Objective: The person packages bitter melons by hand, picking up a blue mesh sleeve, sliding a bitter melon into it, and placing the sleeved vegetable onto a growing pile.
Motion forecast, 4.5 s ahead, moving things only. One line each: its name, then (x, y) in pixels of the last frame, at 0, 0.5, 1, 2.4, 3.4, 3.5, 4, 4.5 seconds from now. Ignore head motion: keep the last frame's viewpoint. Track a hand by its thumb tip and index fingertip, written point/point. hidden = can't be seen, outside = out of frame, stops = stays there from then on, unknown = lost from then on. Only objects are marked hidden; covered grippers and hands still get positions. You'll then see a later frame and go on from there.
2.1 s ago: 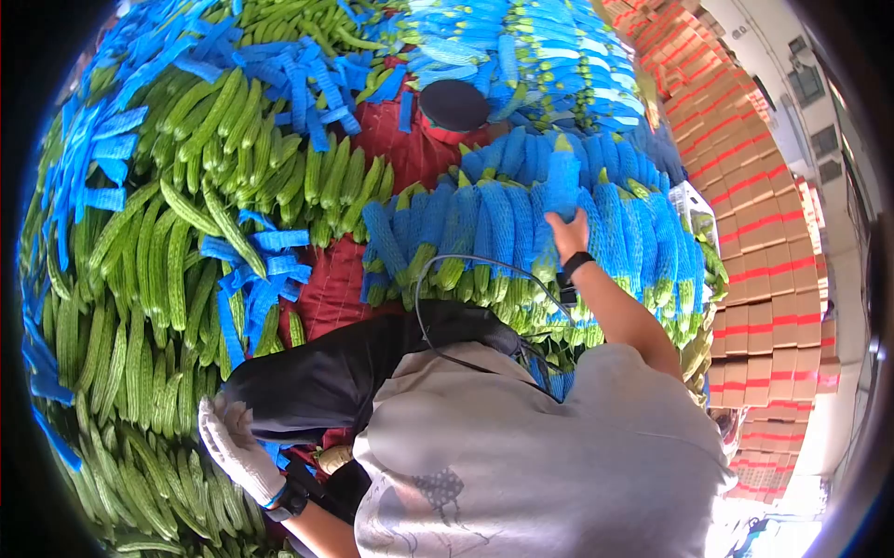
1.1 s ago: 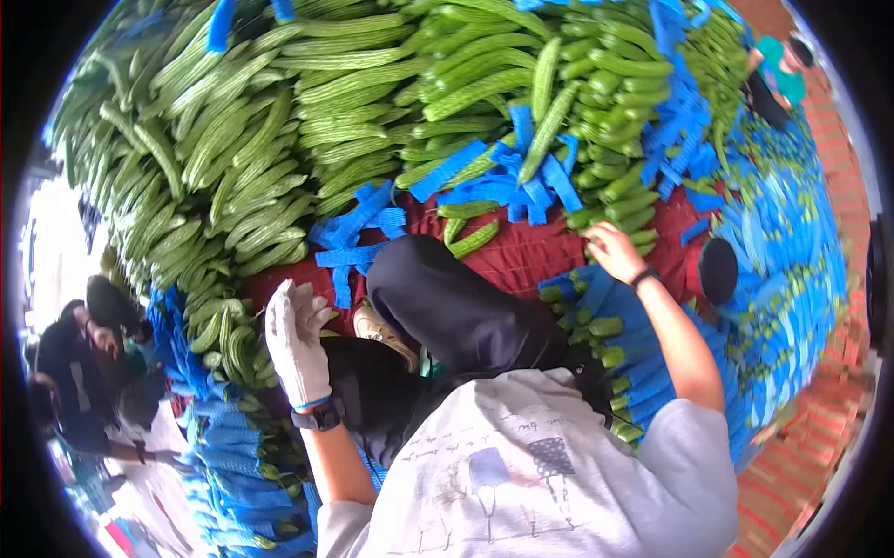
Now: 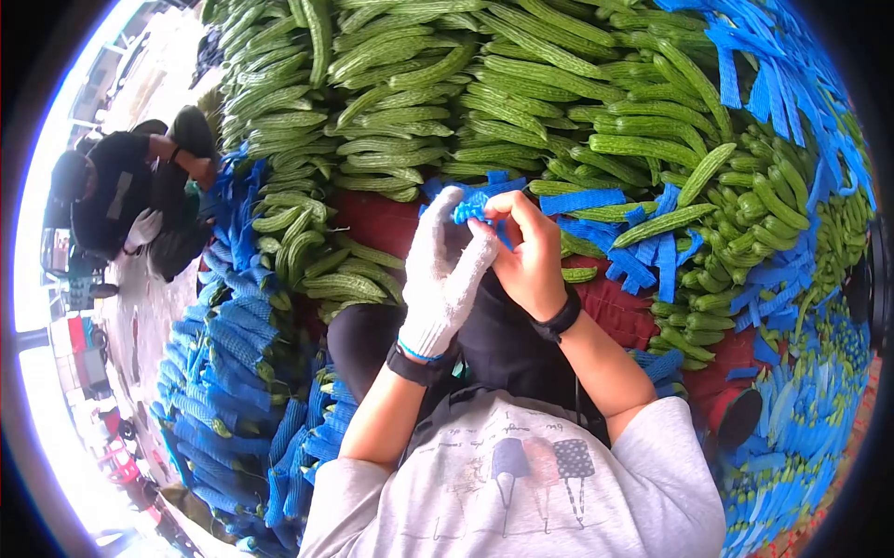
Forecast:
blue mesh sleeve: (472, 209) (355, 268) (426, 271) (368, 226) (359, 246) (359, 257) (355, 323) (318, 392)
green bitter melon: (576, 275) (576, 275) (576, 275) (576, 275) (524, 271) (526, 242) (375, 173) (286, 273)
left hand: (490, 237)/(451, 191) (411, 270)/(412, 259) (409, 291)/(417, 282) (397, 241)/(386, 219) (380, 229)/(384, 201) (382, 239)/(380, 207) (361, 276)/(356, 241) (311, 367)/(302, 324)
right hand: (477, 225)/(490, 212) (426, 296)/(435, 257) (460, 250)/(450, 240) (397, 306)/(387, 290) (543, 291)/(547, 275) (539, 269)/(544, 256) (373, 183)/(369, 182) (300, 303)/(306, 293)

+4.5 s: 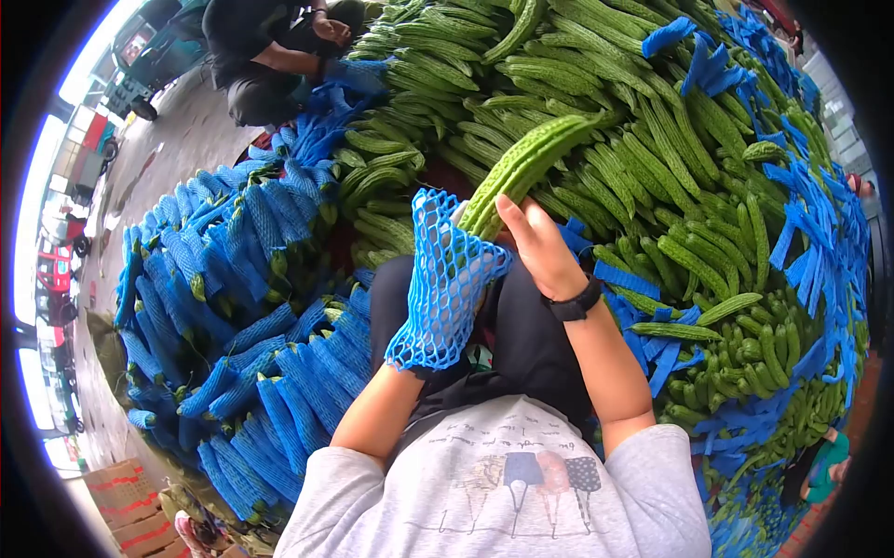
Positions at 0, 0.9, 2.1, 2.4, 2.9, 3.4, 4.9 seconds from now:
blue mesh sleeve: (447, 283) (467, 226) (417, 228) (343, 234) (233, 370) (334, 555) (353, 537)
green bitter melon: (520, 167) (475, 220) (426, 231) (344, 244) (237, 352) (348, 554) (363, 535)
left hand: (479, 253)/(468, 218) (457, 276)/(447, 243) (329, 272)/(357, 266) (257, 274)/(309, 257) (277, 380)/(236, 353) (340, 544)/(339, 556) (370, 535)/(372, 534)
right hand: (501, 198)/(484, 198) (511, 157)/(519, 156) (382, 253)/(347, 246) (320, 266)/(289, 265) (215, 368)/(199, 325) (250, 524)/(235, 506) (206, 518)/(203, 519)

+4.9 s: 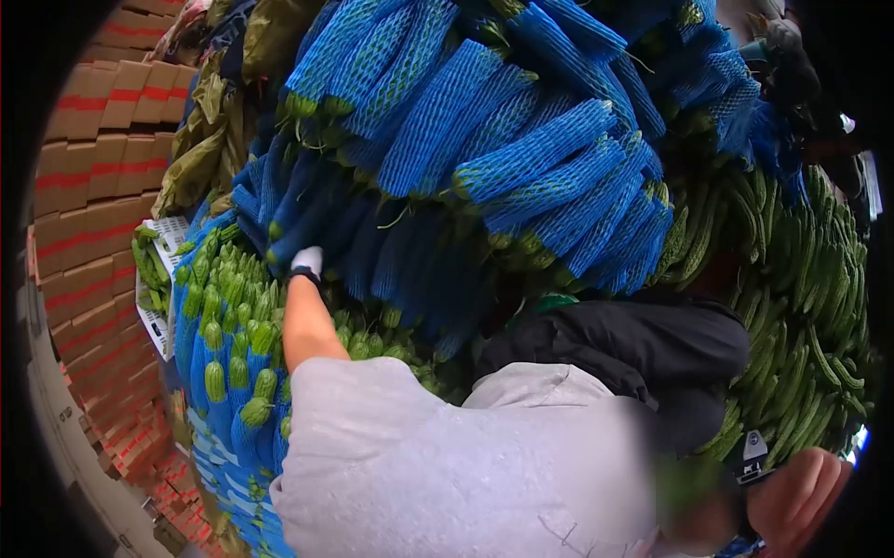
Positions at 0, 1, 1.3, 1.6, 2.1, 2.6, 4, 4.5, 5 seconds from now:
blue mesh sleeve: hidden hidden hidden (691, 352) (754, 429) (782, 436) (780, 384) (785, 400) (762, 385)
left hand: (317, 249)/(316, 250) (436, 291)/(424, 282) (677, 298)/(663, 293) (779, 303)/(775, 289) (770, 442)/(784, 422) (768, 447)/(785, 445) (746, 391)/(748, 389) (789, 417)/(788, 405) (762, 388)/(766, 393)

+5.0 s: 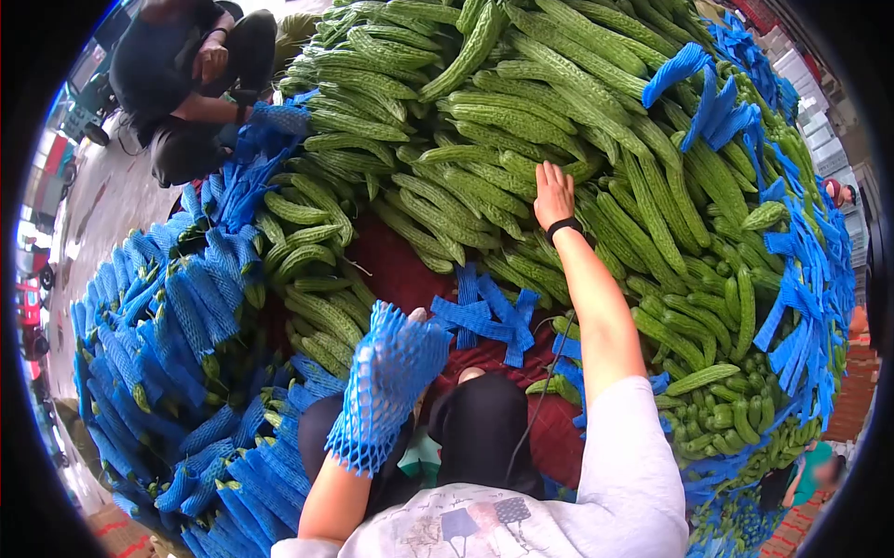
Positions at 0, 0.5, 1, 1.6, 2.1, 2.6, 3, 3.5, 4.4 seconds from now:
blue mesh sleeve: (386, 379) (398, 384) (366, 451) (339, 501) (319, 519) (291, 434) (273, 429) (250, 455) outside
green bitter melon: (531, 172) (563, 163) (503, 321) (353, 415) (338, 428) (294, 426) (275, 423) (251, 453) outside
left hand: (405, 355)/(427, 322) (423, 353)/(388, 308) (406, 443)/(382, 337) (378, 490)/(314, 441) (359, 504)/(325, 462) (287, 511)/(289, 472) (260, 504)/(265, 476) (196, 523)/(192, 490) outside
right hand: (542, 188)/(541, 167) (552, 184)/(567, 166) (609, 245)/(575, 245) (370, 503)/(351, 454) (320, 492)/(315, 495) (369, 435)/(369, 419) (368, 432)/(381, 388) (314, 511)/(313, 484) (301, 488)/(301, 482)

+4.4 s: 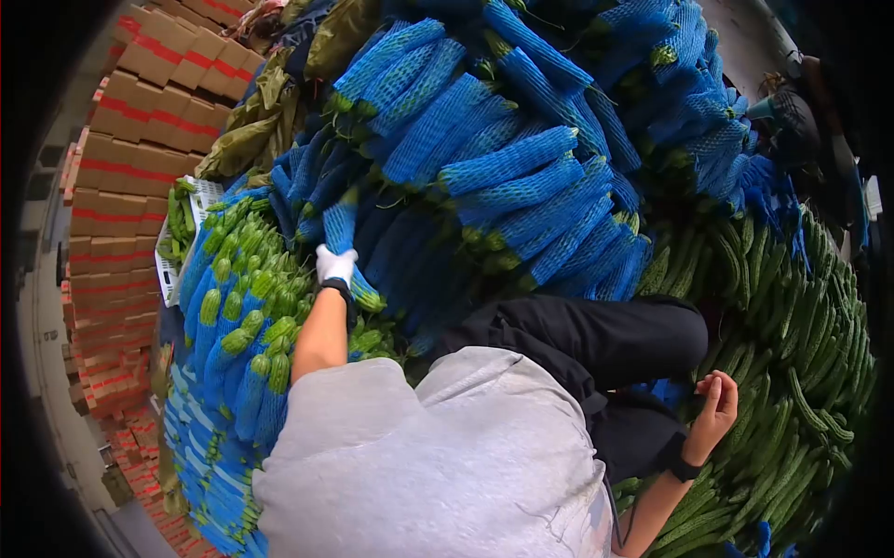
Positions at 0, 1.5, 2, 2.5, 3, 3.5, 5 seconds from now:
blue mesh sleeve: hidden hidden (650, 406) (659, 436) (667, 475) (769, 450) (735, 422)
left hand: (352, 251)/(325, 243) (467, 285)/(447, 293) (674, 275)/(662, 272) (739, 546)/(736, 555) outside (727, 505)/(754, 487) (734, 435)/(744, 424)
right hand: (718, 380)/(714, 373) outside/(751, 557) (634, 408)/(637, 407) (654, 445)/(658, 445) (662, 482)/(666, 484) (742, 497)/(755, 486) unknown

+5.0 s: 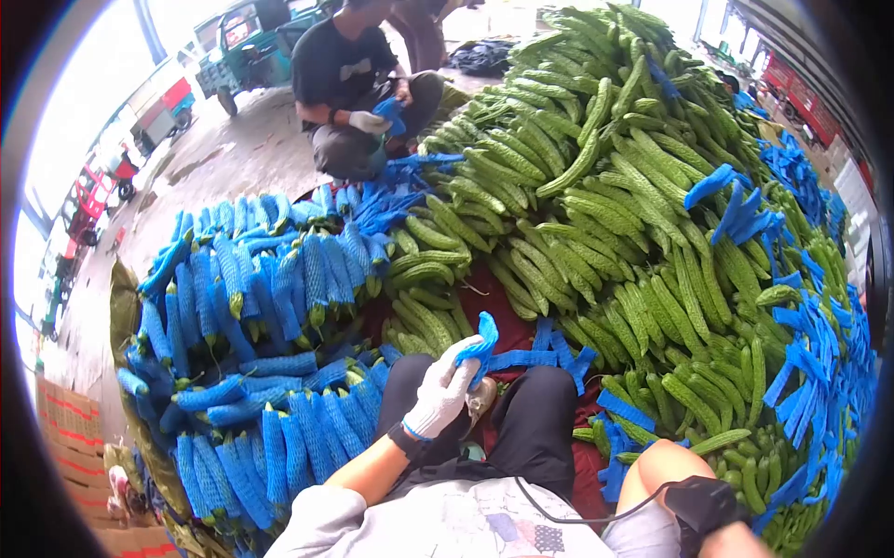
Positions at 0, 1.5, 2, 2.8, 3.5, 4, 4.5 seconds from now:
blue mesh sleeve: (481, 346) (536, 317) (469, 288) (356, 367) (370, 359) (383, 383) (363, 394)
green bitter melon: hidden hidden hidden (463, 321) (427, 239) (430, 242) (399, 281)
left hand: (473, 362)/(476, 340) (497, 374)/(504, 363) (473, 333)/(479, 316) (365, 366)/(359, 349) (373, 337)/(384, 316) (387, 358)/(390, 332) (374, 379)/(367, 351)

